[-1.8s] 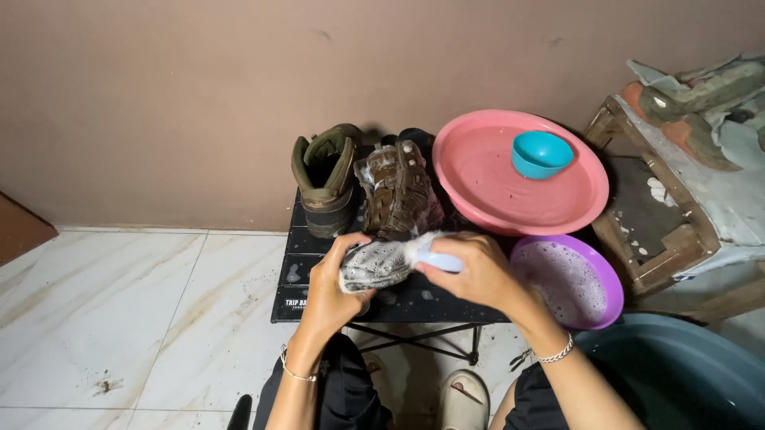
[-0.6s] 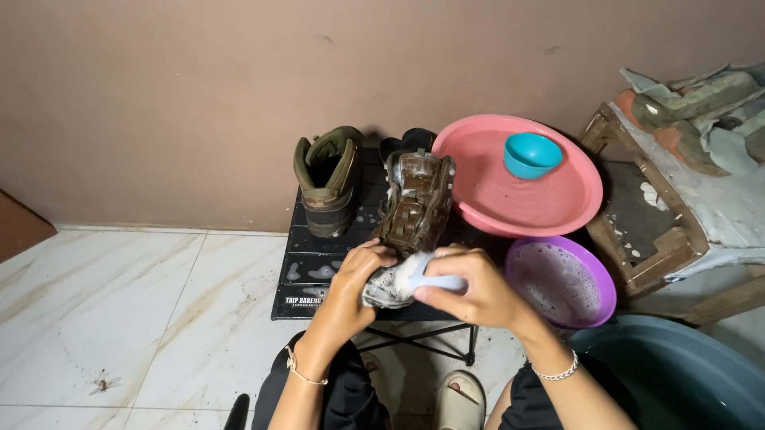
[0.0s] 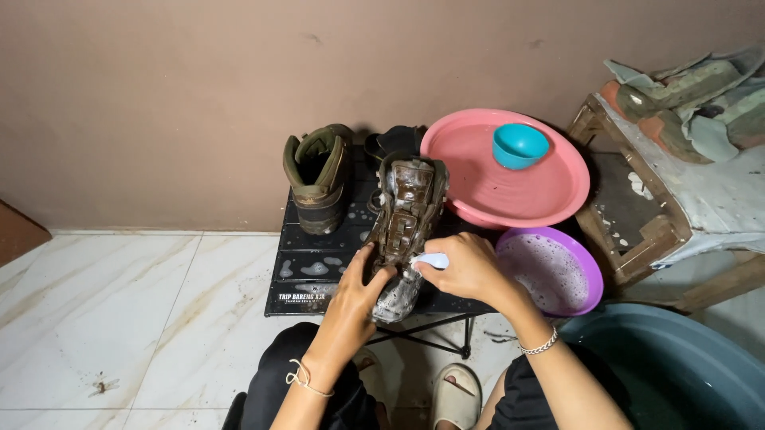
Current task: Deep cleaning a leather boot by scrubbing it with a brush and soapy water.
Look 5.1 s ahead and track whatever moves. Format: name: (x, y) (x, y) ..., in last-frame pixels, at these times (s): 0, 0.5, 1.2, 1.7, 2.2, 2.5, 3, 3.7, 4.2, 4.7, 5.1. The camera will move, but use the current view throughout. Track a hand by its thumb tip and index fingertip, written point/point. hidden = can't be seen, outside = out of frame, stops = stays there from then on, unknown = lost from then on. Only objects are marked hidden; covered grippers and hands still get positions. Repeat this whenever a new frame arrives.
brown soapy leather boot: (404, 229) (391, 237) (395, 220) (390, 212) (395, 211) stops
pale blue scrub brush: (430, 260) (537, 266) (475, 247) (405, 283) (417, 279) (421, 279) (412, 281) (433, 278) (420, 270) (422, 250) (397, 245)
left hand: (351, 315)/(394, 274) (380, 340)/(348, 290) (376, 287)/(370, 283) (385, 248)/(373, 262) (390, 267)/(393, 271) (395, 266)/(393, 272) (388, 264)/(391, 270) (388, 262)/(393, 271) (391, 257)/(389, 265) (382, 254)/(397, 262) (382, 255)/(394, 268)
right hand: (417, 266)/(448, 268) (514, 263)/(528, 254) (463, 244)/(473, 245) (398, 287)/(406, 287) (412, 283)/(422, 283) (421, 282)/(426, 282) (410, 296)/(406, 286) (409, 300)/(404, 293) (417, 274)/(417, 280) (415, 257)/(423, 255) (392, 257)/(394, 250)

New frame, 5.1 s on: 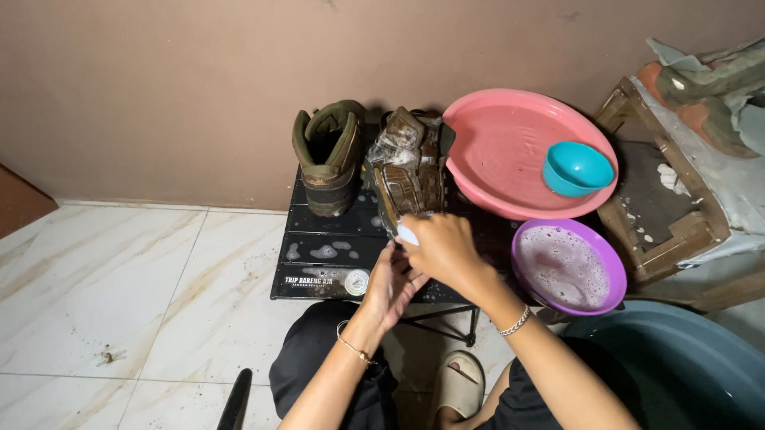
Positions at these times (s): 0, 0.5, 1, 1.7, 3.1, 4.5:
brown soapy leather boot: (410, 189) (413, 186) (412, 186) (411, 191) (394, 197) (392, 194)
pale blue scrub brush: (410, 232) (418, 246) (426, 244) (444, 236) (412, 237) (416, 260)
left hand: (393, 240)/(405, 255) (373, 240)/(398, 256) (381, 241)/(408, 253) (399, 248)/(405, 257) (394, 250)/(391, 264) (387, 238)/(375, 251)
right hand: (404, 244)/(407, 236) (407, 271)/(413, 259) (419, 257)/(426, 245) (435, 240)/(438, 237) (403, 246)/(402, 236) (405, 263)/(411, 266)

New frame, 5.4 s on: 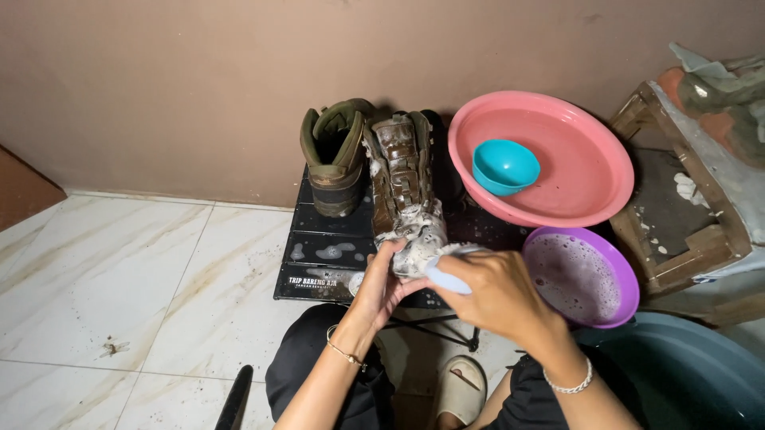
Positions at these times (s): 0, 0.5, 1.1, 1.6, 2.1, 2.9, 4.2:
brown soapy leather boot: (405, 195) (419, 216) (414, 216) (417, 223) (426, 226) (414, 210) (420, 222)
pale blue scrub brush: (452, 270) (442, 263) (431, 228) (556, 245) (533, 217) (423, 223) (443, 183)
left hand: (406, 233)/(393, 245) (434, 272)/(398, 271) (418, 270)/(388, 271) (430, 284)/(387, 300) (413, 183)/(397, 158) (411, 171)/(423, 173) (401, 175)/(410, 171)
right hand: (438, 283)/(438, 277) (433, 274)/(435, 267) (420, 230)/(432, 228) (539, 235)/(548, 230) (519, 210)/(528, 207) (410, 236)/(417, 231) (426, 182)/(442, 188)

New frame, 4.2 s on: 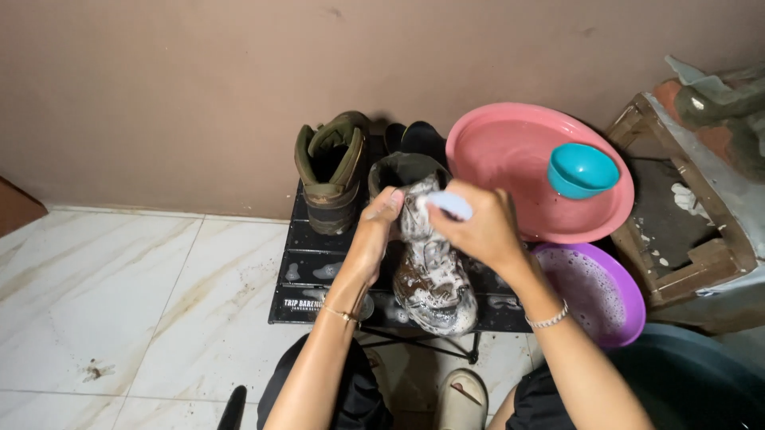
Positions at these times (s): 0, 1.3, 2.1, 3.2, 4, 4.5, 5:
brown soapy leather boot: (421, 242) (424, 244) (427, 243) (399, 257) (408, 261) (401, 253) (403, 250)
pale blue scrub brush: (446, 205) (463, 206) (484, 233) (465, 335) (561, 252) (453, 241) (445, 252)
left hand: (400, 195)/(409, 189) (394, 199)/(395, 189) (452, 257)/(393, 232) (445, 245)/(438, 220) (436, 300)/(463, 246) (423, 292)/(453, 234) (428, 291)/(459, 240)
right hand: (429, 205)/(446, 211) (455, 190)/(465, 207) (464, 216)/(474, 225) (418, 315)/(450, 322) (553, 255)/(552, 248) (450, 245)/(465, 251) (437, 248)/(448, 254)

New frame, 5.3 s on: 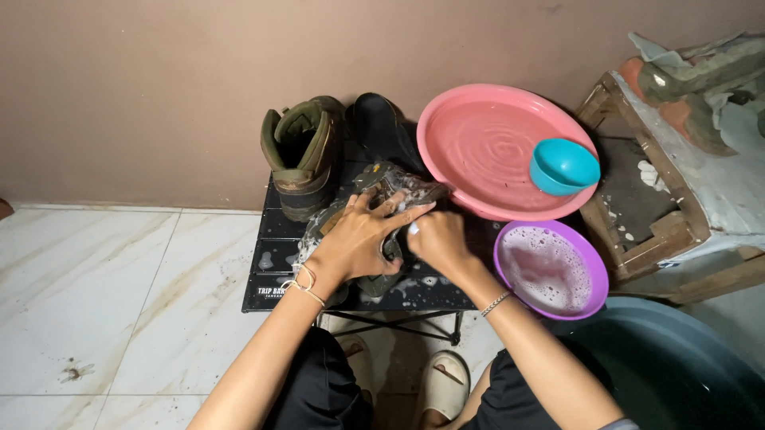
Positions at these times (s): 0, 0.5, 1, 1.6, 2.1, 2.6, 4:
brown soapy leather boot: (371, 229) (364, 230) (362, 226) (361, 225) (366, 228) (361, 228) (352, 226)
pale blue scrub brush: (415, 229) (418, 234) (409, 224) (396, 229) (413, 247) (384, 251) (377, 248)
left hand: (398, 263)/(425, 208) (391, 247)/(412, 186) (389, 245)/(413, 185) (388, 247)/(415, 188) (386, 245)/(415, 194) (382, 205)/(404, 185) (353, 245)/(365, 234)
right hand: (412, 235)/(422, 236) (422, 242)/(414, 229) (397, 228)/(404, 229) (392, 239)/(400, 233) (394, 246)/(402, 243) (374, 268)/(380, 267) (353, 250)/(370, 258)

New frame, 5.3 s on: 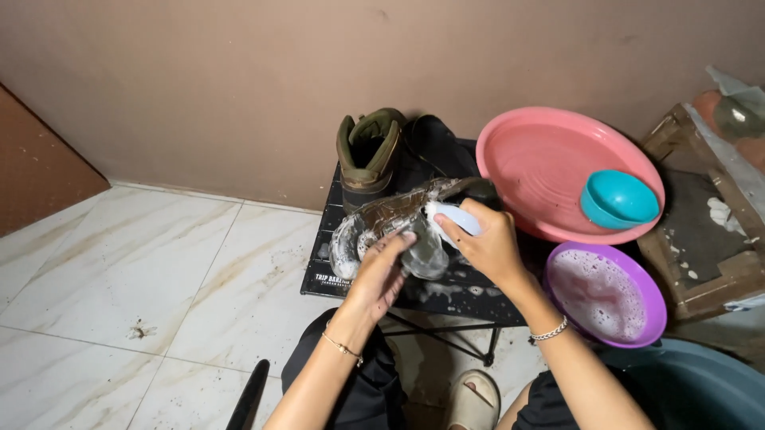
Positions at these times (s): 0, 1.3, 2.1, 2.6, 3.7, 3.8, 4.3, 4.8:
brown soapy leather boot: (404, 225) (414, 226) (416, 232) (423, 243) (421, 232) stops
pale blue scrub brush: (451, 221) (425, 253) (477, 251) (476, 269) (466, 233) (448, 242) (457, 243) (467, 244)
left hand: (412, 238)/(413, 233) (403, 222)/(406, 243) (410, 247)/(417, 229) (454, 258)/(479, 243) (435, 249)/(475, 215) stops
right hand: (439, 217)/(457, 230) (415, 263)/(437, 263) (475, 254)/(470, 234) (467, 279)/(478, 254) (455, 246)/(472, 242) (441, 257)/(453, 245) (447, 265)/(460, 250) (465, 269)/(473, 252)

